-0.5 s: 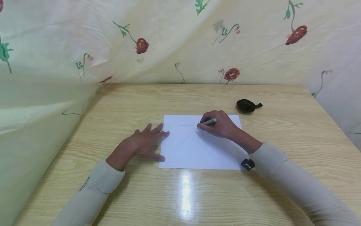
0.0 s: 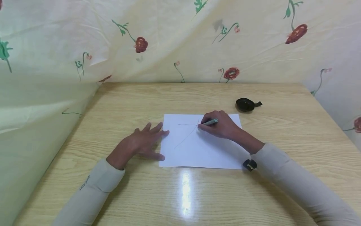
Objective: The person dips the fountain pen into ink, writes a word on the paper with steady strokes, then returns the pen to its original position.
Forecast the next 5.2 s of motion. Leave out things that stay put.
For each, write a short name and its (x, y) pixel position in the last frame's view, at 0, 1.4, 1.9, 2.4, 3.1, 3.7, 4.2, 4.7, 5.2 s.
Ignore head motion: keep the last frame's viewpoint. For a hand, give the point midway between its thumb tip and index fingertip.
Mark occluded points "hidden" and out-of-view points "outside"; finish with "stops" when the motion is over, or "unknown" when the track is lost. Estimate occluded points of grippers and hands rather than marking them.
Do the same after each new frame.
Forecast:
grey-green fountain pen: (209, 123) (214, 138) (217, 140) (220, 142) (227, 147) (233, 150) (233, 149) (246, 130) (257, 117)
right hand: (206, 127) (211, 141) (213, 144) (216, 146) (222, 151) (228, 153) (228, 151) (243, 129) (255, 117)

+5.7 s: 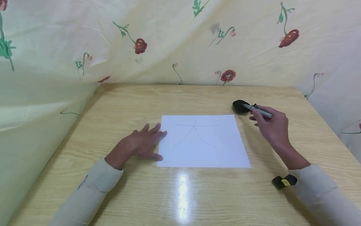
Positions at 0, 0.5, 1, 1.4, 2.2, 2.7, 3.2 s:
right hand: (260, 108) (266, 107) (269, 108) (265, 110) (262, 118) stops

